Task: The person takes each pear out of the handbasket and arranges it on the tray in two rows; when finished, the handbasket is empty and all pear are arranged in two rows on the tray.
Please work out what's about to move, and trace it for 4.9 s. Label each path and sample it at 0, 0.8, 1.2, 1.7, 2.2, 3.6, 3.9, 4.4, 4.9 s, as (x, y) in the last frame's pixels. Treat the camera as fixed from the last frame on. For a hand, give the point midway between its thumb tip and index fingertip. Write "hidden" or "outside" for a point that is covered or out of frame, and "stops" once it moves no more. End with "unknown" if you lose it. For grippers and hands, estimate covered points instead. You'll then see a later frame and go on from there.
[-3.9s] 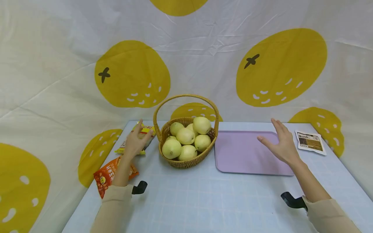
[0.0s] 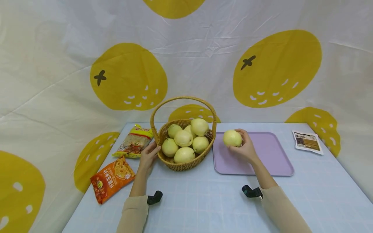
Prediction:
pale yellow pear: (233, 139) (225, 136) (223, 136) stops
right hand: (233, 139) (225, 136) (223, 135) (222, 135) (223, 135) (225, 134) (216, 134) (198, 142) (187, 135)

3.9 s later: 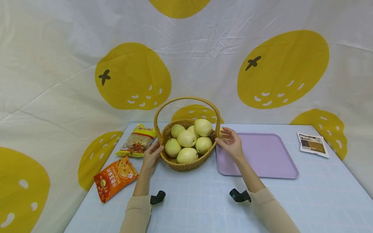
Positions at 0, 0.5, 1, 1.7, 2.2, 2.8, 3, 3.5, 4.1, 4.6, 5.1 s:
pale yellow pear: (186, 139) (186, 139) (186, 139) (186, 138) (185, 138) (185, 138) (185, 137) (199, 145) (229, 150) (246, 142) (246, 139)
right hand: (220, 135) (201, 142) (191, 135) (187, 137) (186, 137) (185, 138) (187, 137) (202, 146) (234, 153) (250, 145) (250, 139)

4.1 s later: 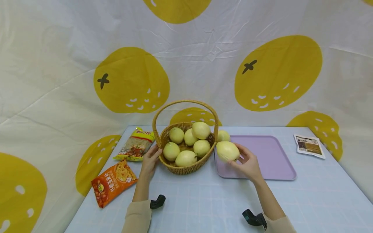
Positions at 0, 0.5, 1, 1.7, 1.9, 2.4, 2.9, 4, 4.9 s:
pale yellow pear: (227, 151) (244, 144) (244, 140) (239, 138) stops
right hand: (232, 155) (248, 146) (248, 141) (243, 139) (242, 138) (241, 138) (243, 140) (212, 145) (203, 136)

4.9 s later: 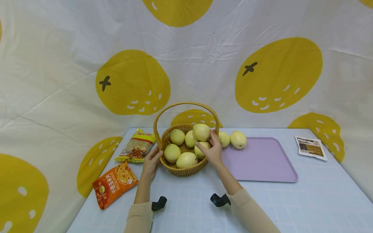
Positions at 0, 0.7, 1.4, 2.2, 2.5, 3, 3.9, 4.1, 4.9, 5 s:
pale yellow pear: (202, 132) (200, 131) (200, 131) (193, 132) (193, 136) (199, 143) (226, 152) (234, 151) (259, 144) (261, 143)
right hand: (204, 137) (201, 137) (201, 132) (194, 133) (195, 136) (201, 144) (231, 153) (239, 153) (264, 145) (266, 144)

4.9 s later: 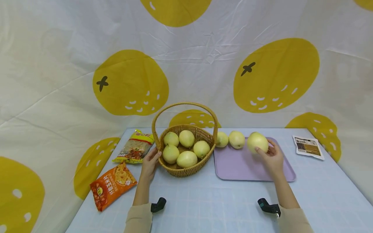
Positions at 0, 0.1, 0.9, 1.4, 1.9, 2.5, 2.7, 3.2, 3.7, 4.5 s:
pale yellow pear: (258, 144) (259, 143) (257, 142) (254, 141) (254, 140) (253, 138) (253, 138) (253, 139) stops

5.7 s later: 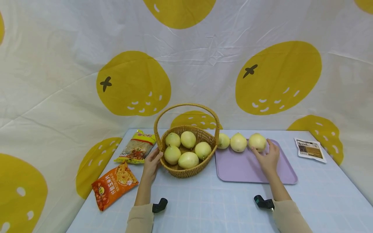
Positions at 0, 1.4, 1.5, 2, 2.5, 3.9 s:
right hand: (261, 145) (262, 145) (262, 146) (255, 145) (227, 147) (179, 147)

